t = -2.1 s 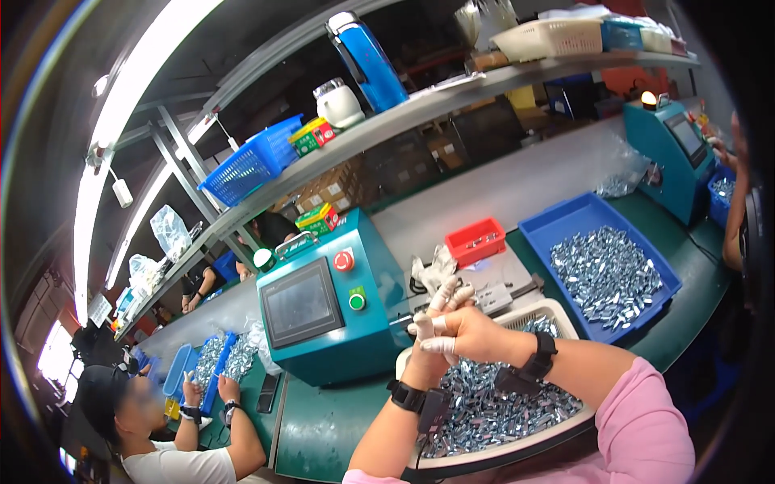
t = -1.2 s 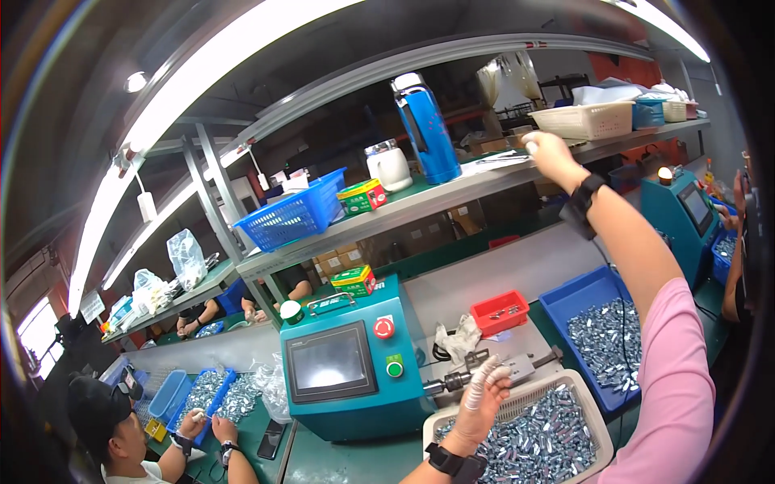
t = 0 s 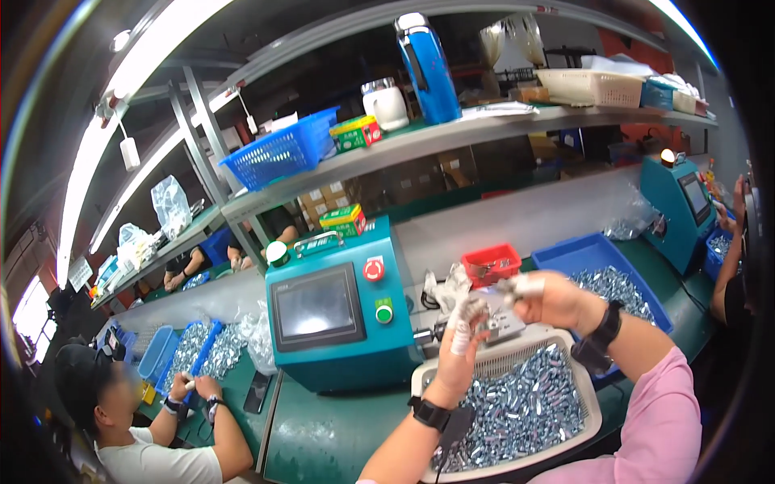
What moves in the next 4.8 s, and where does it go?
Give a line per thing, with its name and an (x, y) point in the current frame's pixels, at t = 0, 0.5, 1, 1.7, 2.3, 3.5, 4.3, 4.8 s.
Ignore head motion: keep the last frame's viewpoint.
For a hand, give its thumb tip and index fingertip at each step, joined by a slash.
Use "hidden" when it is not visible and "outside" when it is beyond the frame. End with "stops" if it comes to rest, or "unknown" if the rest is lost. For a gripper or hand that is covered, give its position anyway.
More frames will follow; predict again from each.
small dark thread snips: (494, 292) (471, 344) (469, 364) stops
left hand: (462, 317)/(472, 298) (433, 316)/(469, 300) (432, 318)/(472, 303) (438, 321)/(470, 303) stops
right hand: (518, 282)/(507, 288) (476, 334)/(464, 358) (472, 354)/(465, 380) (474, 358)/(468, 384) (473, 359)/(468, 384) (472, 360)/(475, 382) (471, 360)/(472, 382) (473, 353)/(470, 379)

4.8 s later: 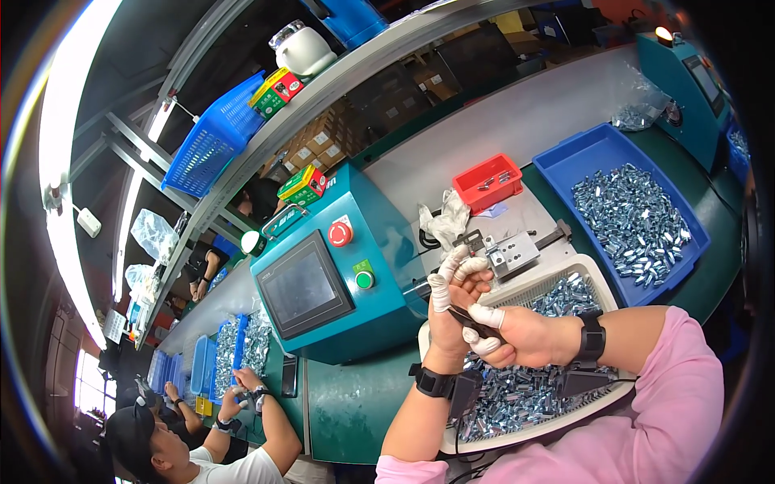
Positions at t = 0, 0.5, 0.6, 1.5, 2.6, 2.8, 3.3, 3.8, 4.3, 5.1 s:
small dark thread snips: (467, 321) (467, 323) (468, 322) (481, 273) (517, 285) (516, 287) (517, 287) stops
left hand: (427, 275)/(465, 248) (432, 277)/(470, 249) (433, 277)/(472, 250) (469, 273)/(503, 280) (505, 285)/(534, 298) (502, 287)/(532, 298) (505, 288)/(530, 302) (509, 289)/(531, 304) stops
right hand: (473, 306)/(473, 339) (471, 310)/(478, 341) (472, 308)/(480, 340) (483, 260)/(462, 272) (519, 212)/(458, 251) (517, 214)/(456, 254) (514, 223)/(458, 255) stops

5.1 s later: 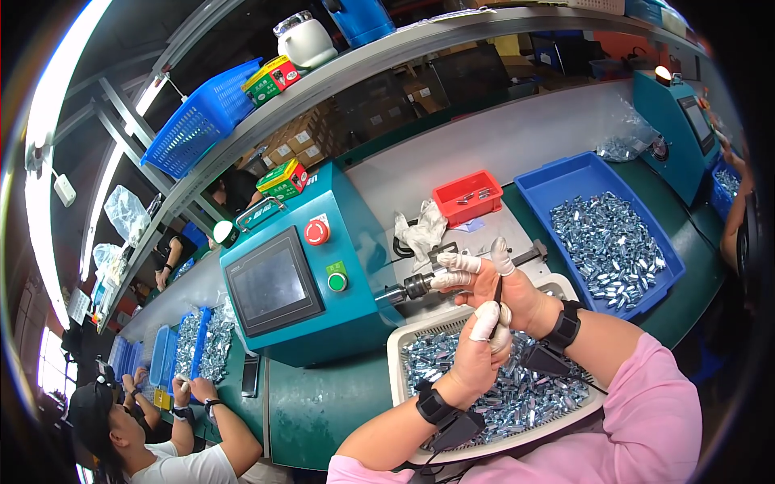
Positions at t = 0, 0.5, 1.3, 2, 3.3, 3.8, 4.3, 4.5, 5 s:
right hand: (501, 235)/(439, 264) (497, 238)/(441, 261) (499, 242)/(437, 265) (496, 249)/(436, 273) (511, 237)/(435, 284) stops

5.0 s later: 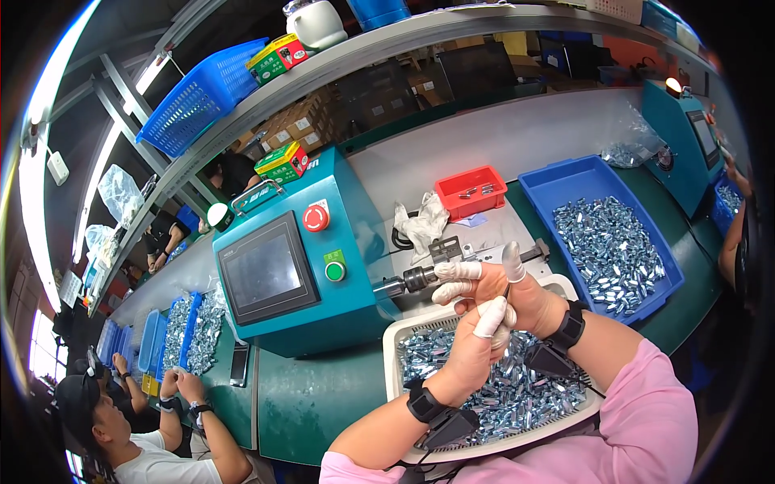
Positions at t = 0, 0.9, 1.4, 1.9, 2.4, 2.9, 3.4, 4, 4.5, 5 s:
small dark thread snips: (505, 296) (449, 251) outside hidden hidden hidden hidden hidden hidden hidden
metal machine clamp lever: hidden hidden hidden (472, 251) (489, 254) (490, 254) (491, 255) (491, 255) (491, 255) (482, 232)
small silver metal sleeve: hidden hidden hidden hidden hidden hidden hidden hidden (474, 302) (445, 266)
left hand: (497, 301)/(512, 321) (435, 282)/(434, 259) (465, 276)/(441, 252) (417, 263)/(405, 248) (418, 269)/(410, 259) (445, 290)/(442, 290) (467, 335)/(462, 323) (487, 324)/(489, 310) (489, 310)/(481, 299) (463, 274)/(458, 265)
right hand: (520, 238)/(438, 275) (470, 276)/(464, 277) outside (474, 46)/(471, 35) (465, 260)/(469, 276) (465, 271)/(467, 284) (466, 267)/(464, 279) (462, 259)/(467, 254) (562, 203)/(572, 207) (471, 222)/(470, 219)

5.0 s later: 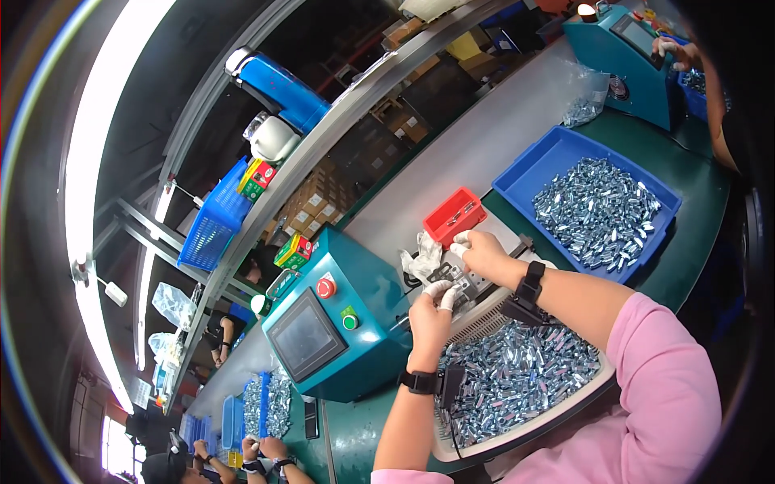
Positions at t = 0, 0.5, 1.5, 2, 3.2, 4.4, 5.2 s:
metal machine clamp lever: (460, 252) (457, 249) (478, 262) (480, 264) (475, 271) (459, 261) (479, 263)
small silver metal sleeve: hidden hidden hidden (475, 324) (416, 291) hidden hidden
left hand: (458, 293)/(453, 287) (452, 285)/(447, 279) (489, 351)/(487, 345) (482, 331)/(479, 322) (420, 294)/(413, 285) (446, 285)/(442, 280) (499, 350)/(495, 341)
right hand: (451, 247)/(452, 244) (451, 250)/(448, 250) (464, 289)/(469, 297) (465, 288)/(469, 295) (531, 192)/(543, 185) (463, 261)/(468, 260) (464, 288)/(469, 296)

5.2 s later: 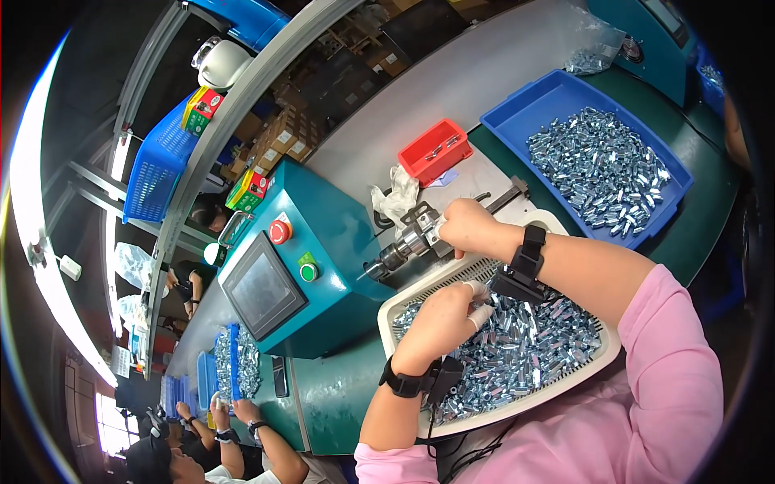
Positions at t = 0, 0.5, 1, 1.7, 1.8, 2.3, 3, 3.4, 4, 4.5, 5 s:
metal machine clamp lever: (467, 204) (466, 206) (447, 218) (470, 206) (470, 206) (438, 192) (434, 196) (440, 206) (446, 218) (445, 220) (454, 213)
small silver metal sleeve: hidden hidden (461, 274) (464, 272) (456, 263) (423, 226) hidden hidden hidden hidden hidden
small silver metal sleeve: hidden hidden hidden hidden hidden hidden hidden hidden (467, 282) (384, 235) (388, 234)
left hand: (487, 310)/(481, 299) (483, 309)/(478, 294) (472, 283)/(462, 268) (471, 279)/(464, 266) (468, 278)/(463, 264) (424, 234)/(422, 219) (428, 229)/(420, 227) (468, 284)/(462, 274) (467, 297)/(468, 289) (391, 241)/(387, 234) (393, 239)/(384, 235)
right hand: (447, 233)/(452, 242) (448, 231)/(452, 239) (444, 221)/(453, 222) (527, 138)/(540, 133) (516, 136)/(528, 133) (436, 194)/(437, 188) (438, 196)/(437, 193) (443, 207)/(451, 207) (447, 226)/(452, 236) (447, 226)/(448, 234) (454, 216)/(463, 217)

